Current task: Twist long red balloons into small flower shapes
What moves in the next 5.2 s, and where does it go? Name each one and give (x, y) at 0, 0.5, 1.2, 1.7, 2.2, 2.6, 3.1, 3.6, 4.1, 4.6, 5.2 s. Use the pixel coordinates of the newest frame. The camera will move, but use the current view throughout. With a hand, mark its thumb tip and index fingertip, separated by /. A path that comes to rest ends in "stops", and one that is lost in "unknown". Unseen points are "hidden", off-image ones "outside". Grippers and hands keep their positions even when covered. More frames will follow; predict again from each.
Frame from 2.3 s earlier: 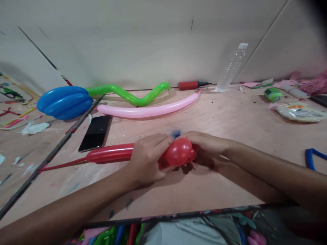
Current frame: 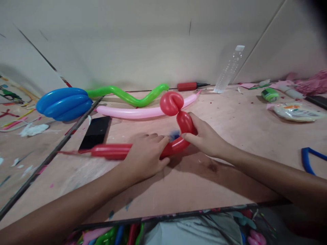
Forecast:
long red balloon: (171, 148) (164, 149) (165, 152) (166, 147) (167, 147) (165, 144) (170, 152) (167, 146) (167, 153) (176, 162) (163, 153)
left hand: (167, 155)/(166, 148) (169, 150)/(173, 137) (172, 158)/(178, 142) (178, 156)/(179, 134) (180, 155)/(175, 138) (175, 150)/(173, 140) (182, 162)/(180, 138) (182, 156)/(180, 140) (180, 163)/(179, 152) (175, 169)/(182, 167) (169, 153)/(174, 145)
right hand: (184, 134)/(183, 127) (185, 149)/(179, 141) (186, 150)/(182, 147) (190, 147)/(184, 144) (190, 160)/(177, 144) (187, 156)/(175, 137) (192, 150)/(181, 141) (191, 151)/(181, 139) (188, 152)/(189, 158) (187, 156)/(178, 167) (182, 153)/(170, 140)

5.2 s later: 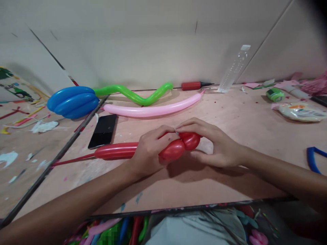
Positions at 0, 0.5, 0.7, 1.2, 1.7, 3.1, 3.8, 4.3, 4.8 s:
long red balloon: (171, 150) (171, 148) (170, 144) (169, 143) (177, 156) (183, 160) (174, 145) (169, 138) (172, 141)
left hand: (176, 150)/(182, 142) (186, 172)/(183, 135) (181, 158)/(182, 131) (180, 154)/(180, 130) (181, 146)/(176, 127) (172, 139)/(174, 123) (175, 133)/(169, 120) (178, 142)/(176, 127) (183, 147)/(177, 127)
right hand: (190, 150)/(179, 137) (193, 151)/(182, 135) (196, 149)/(183, 132) (198, 149)/(183, 133) (197, 149)/(185, 142) (178, 171)/(170, 165) (191, 141)/(184, 120) (194, 143)/(182, 131) (190, 149)/(178, 131)

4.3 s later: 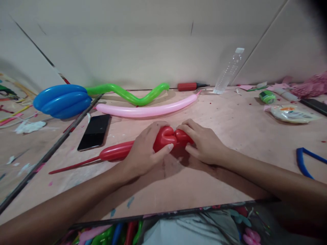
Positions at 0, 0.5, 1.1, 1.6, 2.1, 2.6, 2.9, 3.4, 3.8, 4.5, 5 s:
long red balloon: (163, 139) (166, 142) (170, 138) (170, 137) (172, 138) (169, 139) (169, 141) (178, 164) (185, 166) (168, 148) (166, 142)
left hand: (172, 144)/(170, 128) (177, 149)/(172, 128) (181, 143)/(172, 124) (182, 141)/(172, 127) (183, 142)/(171, 128) (180, 145)/(173, 128) (180, 149)/(177, 130) (182, 171)/(189, 149) (181, 168)/(200, 166) (174, 153)/(175, 131) (171, 149)/(171, 128)
right hand: (188, 144)/(177, 132) (185, 150)/(173, 132) (185, 146)/(180, 123) (185, 150)/(174, 131) (179, 149)/(173, 130) (189, 144)/(176, 127) (186, 149)/(184, 140) (199, 164)/(205, 168) (200, 170)/(185, 174) (183, 144)/(177, 137) (188, 154)/(177, 137)

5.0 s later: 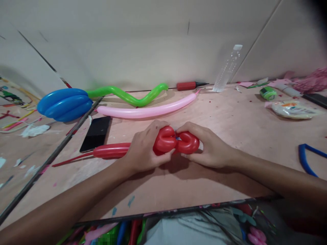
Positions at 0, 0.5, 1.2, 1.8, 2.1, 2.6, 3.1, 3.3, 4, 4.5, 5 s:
long red balloon: (165, 142) (166, 142) (169, 152) (168, 137) (185, 129) (187, 132) (197, 121) (206, 113) (187, 130) (180, 142) (178, 140)
left hand: (170, 148)/(169, 128) (173, 150)/(171, 129) (167, 142)/(162, 122) (169, 152)/(160, 138) (163, 146)/(164, 147) (171, 151)/(163, 146) (166, 143)/(156, 142) (167, 140)/(157, 140) (168, 154)/(173, 142) (177, 156)/(169, 143) (175, 151)/(173, 135)
right hand: (187, 153)/(176, 137) (182, 154)/(179, 124) (179, 138)/(175, 136) (188, 123)/(193, 127) (191, 122)/(197, 124) (195, 120)/(196, 122) (212, 102)/(214, 106) (220, 98)/(222, 100) (198, 113)/(202, 109) (193, 120)/(194, 127) (189, 123)/(191, 127)

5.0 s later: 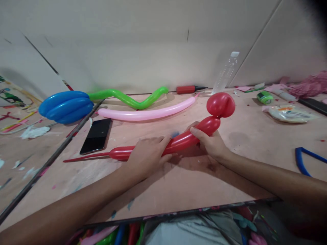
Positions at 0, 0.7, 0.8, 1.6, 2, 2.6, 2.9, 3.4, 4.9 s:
long red balloon: (178, 143) (180, 144) (179, 145) (181, 151) (176, 155) (173, 145) (174, 148) (180, 153) (181, 149)
left hand: (174, 154)/(173, 138) (170, 153)/(169, 146) (176, 156)/(170, 148) (169, 160)/(167, 154) (178, 160)/(179, 147) (182, 153)/(183, 135) (187, 159)/(184, 144) (195, 162)/(190, 145) (191, 156)/(194, 146)
right hand: (189, 126)/(191, 130) (186, 130)/(190, 133) (187, 129)/(190, 131) (195, 116)/(198, 115) (188, 128)/(193, 114) (191, 149)/(188, 142) (185, 159)/(188, 147) (193, 152)/(198, 149) (203, 161)/(193, 137)

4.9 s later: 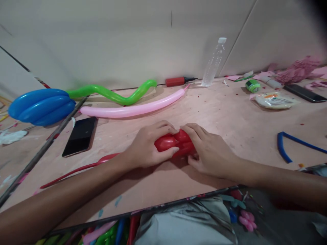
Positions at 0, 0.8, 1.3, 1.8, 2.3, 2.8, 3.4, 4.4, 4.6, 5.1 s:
long red balloon: (168, 143) (166, 147) (168, 161) (168, 157) (123, 165) (171, 163) (166, 146) (161, 148) (160, 143) (161, 136)
left hand: (177, 149)/(180, 139) (175, 155)/(173, 131) (176, 167)/(178, 157) (179, 164)/(178, 153) (179, 167)/(179, 167) (178, 160)/(177, 157) (181, 156)/(176, 139) (167, 153)/(175, 140) (169, 149)/(174, 136) (189, 104)/(167, 93)
right hand: (191, 153)/(180, 130) (188, 148)/(175, 139) (188, 160)/(187, 158) (188, 155)/(182, 145) (191, 158)/(194, 161) (183, 156)/(181, 158) (176, 136)/(168, 134) (175, 124)/(175, 145) (176, 122)/(174, 148) (210, 39)/(184, 98)

